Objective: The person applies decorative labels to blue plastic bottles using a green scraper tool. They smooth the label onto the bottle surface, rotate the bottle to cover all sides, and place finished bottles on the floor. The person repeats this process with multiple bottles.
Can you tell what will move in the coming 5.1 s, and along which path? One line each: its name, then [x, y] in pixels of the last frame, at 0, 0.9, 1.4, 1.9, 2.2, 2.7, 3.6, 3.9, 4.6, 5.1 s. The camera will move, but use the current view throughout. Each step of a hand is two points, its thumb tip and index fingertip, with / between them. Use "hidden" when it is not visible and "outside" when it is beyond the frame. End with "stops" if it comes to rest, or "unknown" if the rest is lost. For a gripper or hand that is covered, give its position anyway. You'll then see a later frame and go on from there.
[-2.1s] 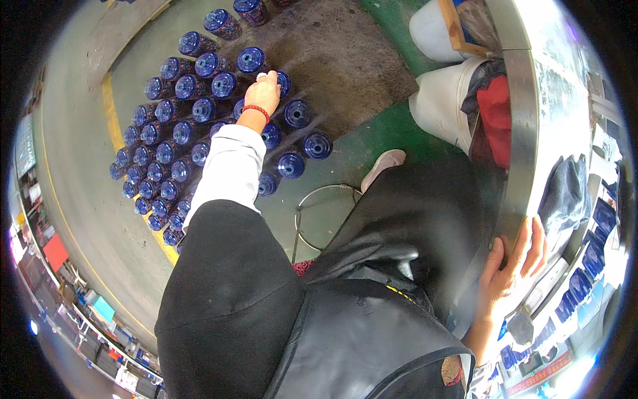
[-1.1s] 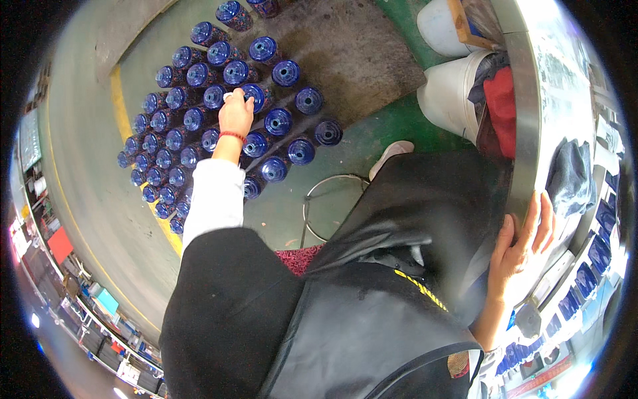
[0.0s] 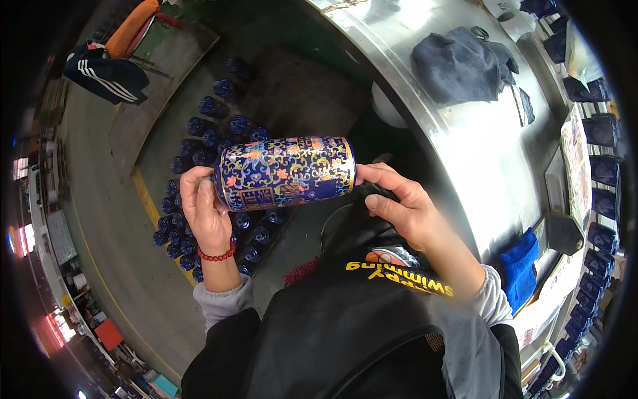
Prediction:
decorated blue bottle: [284, 174] [301, 185] [307, 184] [304, 193] [306, 192] [310, 189] [305, 191] [285, 190] [227, 157] [249, 157]
left hand: [200, 182]/[205, 168] [223, 188]/[225, 174] [235, 194]/[232, 167] [247, 184]/[244, 164] [244, 171]/[245, 162] [219, 160]/[231, 147] [236, 164]/[243, 156] [218, 167]/[220, 157] [223, 154]/[216, 152] [251, 156]/[243, 155]
right hand: [369, 204]/[350, 173] [388, 212]/[372, 176] [390, 208]/[375, 172] [385, 218]/[364, 185] [384, 221]/[363, 190] [385, 227]/[359, 197] [386, 221]/[364, 194] [371, 212]/[351, 181] [431, 127]/[412, 101] [437, 134]/[424, 105]

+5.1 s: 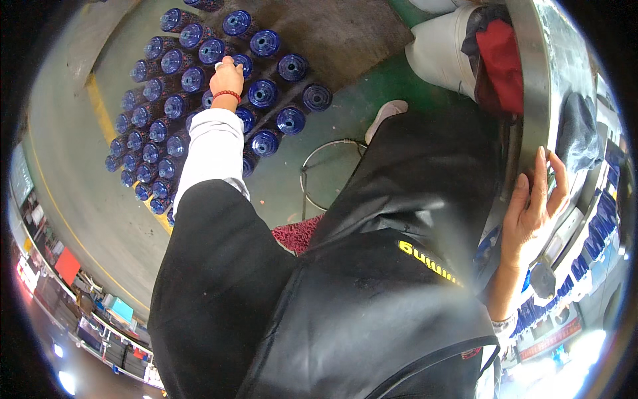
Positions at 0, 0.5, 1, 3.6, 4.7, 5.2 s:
glossy blue bottle: hidden hidden hidden [530, 278] [538, 303] [530, 269]
left hand: [241, 65]/[229, 62] [294, 98]/[290, 84] [518, 219]/[526, 218] [546, 279]/[539, 271] [525, 312]/[547, 302] [500, 273]/[541, 267]
right hand: [527, 177]/[538, 150] [520, 172]/[530, 144] [568, 287]/[581, 282] [492, 299]/[518, 298] [506, 304]/[528, 304] [492, 306]/[506, 303]

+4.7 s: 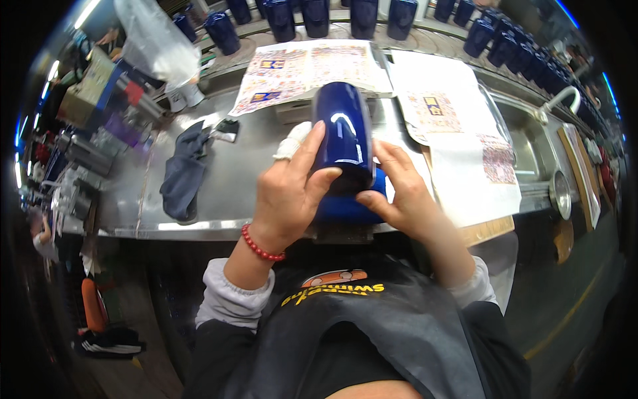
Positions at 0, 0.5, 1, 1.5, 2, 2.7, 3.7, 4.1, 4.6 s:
glossy blue bottle: [343, 137] [332, 151] [328, 153] [323, 161] [326, 158] [324, 161] [318, 176] [333, 162] [348, 159]
patterned decal label: [436, 111] [436, 111] [432, 113] [436, 109] [433, 113] [463, 97] [468, 88] [517, 115] [522, 159]
left hand: [339, 174]/[321, 128] [334, 206]/[313, 145] [325, 207]/[306, 157] [324, 220]/[299, 165] [324, 216]/[302, 164] [293, 186]/[314, 169] [309, 208]/[306, 185] [331, 210]/[299, 160] [352, 208]/[320, 156]
right hand: [360, 196]/[374, 139] [436, 171]/[425, 150] [464, 119]/[445, 109] [523, 151]/[518, 150] [461, 107]/[440, 99] [483, 104]/[473, 95] [475, 79]/[483, 82] [526, 127]/[532, 133] [530, 154]/[535, 154]

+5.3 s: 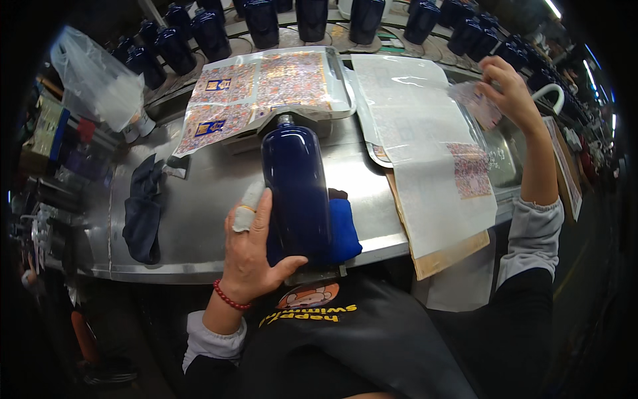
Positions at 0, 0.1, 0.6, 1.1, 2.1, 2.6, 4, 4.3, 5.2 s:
patterned decal label: [477, 103] [455, 103] [301, 270] [293, 212] [293, 193] stops
left hand: [305, 256]/[267, 190] [297, 250]/[254, 177] [312, 219]/[272, 168] [276, 169]/[266, 183] [263, 155]/[268, 166] [260, 149]/[265, 159] [296, 210]/[270, 149] [299, 207]/[274, 145] [294, 215]/[273, 149]
right hand: [482, 85]/[491, 85] [464, 79]/[477, 80] [341, 188]/[374, 177] [299, 155]/[316, 146] [314, 145]/[324, 149] [313, 143]/[324, 145] [317, 198]/[311, 148] [313, 191]/[306, 140] [315, 198]/[308, 142]

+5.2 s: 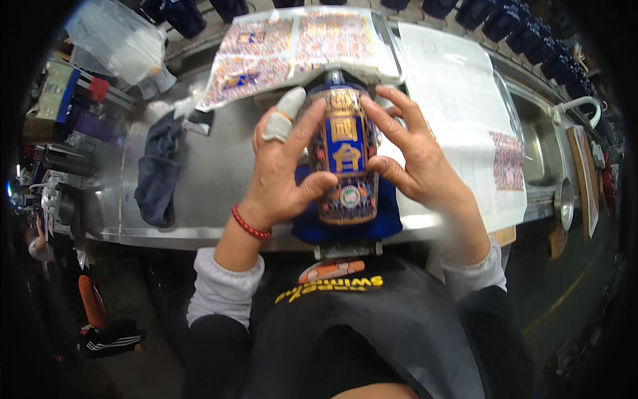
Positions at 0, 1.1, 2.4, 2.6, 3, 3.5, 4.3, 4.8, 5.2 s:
patterned decal label: [344, 155] [345, 156] [344, 154] [345, 155] [345, 155] [345, 156] [347, 154] [336, 156] [335, 145]
left hand: [339, 184]/[320, 107] [337, 202]/[308, 105] [332, 220]/[311, 116] [332, 221]/[311, 115] [332, 208]/[301, 109] [338, 204]/[304, 108] [345, 216]/[328, 109] [353, 221]/[331, 150] [344, 217]/[369, 174]
right hand: [366, 167]/[361, 104] [367, 197]/[370, 105] [370, 217]/[369, 112] [371, 217]/[369, 112] [369, 208]/[369, 103] [370, 199]/[370, 102] [394, 130]/[395, 125] [408, 162]/[401, 129] [401, 180]/[395, 147]

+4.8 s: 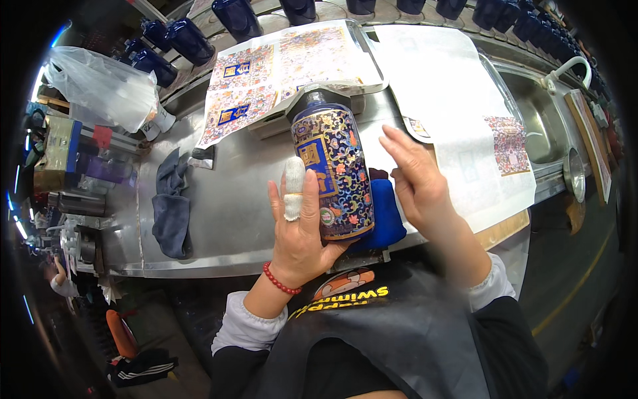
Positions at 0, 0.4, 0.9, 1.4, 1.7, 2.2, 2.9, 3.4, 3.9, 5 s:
patterned decal label: [329, 175] [327, 164] [320, 163] [324, 163] [331, 172] [333, 168] stops
green scraper: hidden hidden hidden hidden hidden hidden hidden hidden [376, 138] [392, 154]
left hand: [357, 234]/[321, 170] [348, 230]/[361, 186] [344, 235]/[348, 189] [386, 254]/[342, 175] [387, 244]/[328, 155] [376, 199]/[318, 122] [365, 181]/[319, 109] [367, 192]/[319, 119] [353, 183]/[317, 129] [373, 210]/[321, 126]
right hand: [402, 168]/[387, 136] [398, 186]/[384, 155] [373, 211]/[367, 175] [373, 214]/[366, 176] [373, 217]/[366, 178] [373, 221]/[367, 180] [371, 223]/[366, 179] [372, 223]/[366, 180] [378, 123]/[369, 116] [399, 139]/[389, 128]

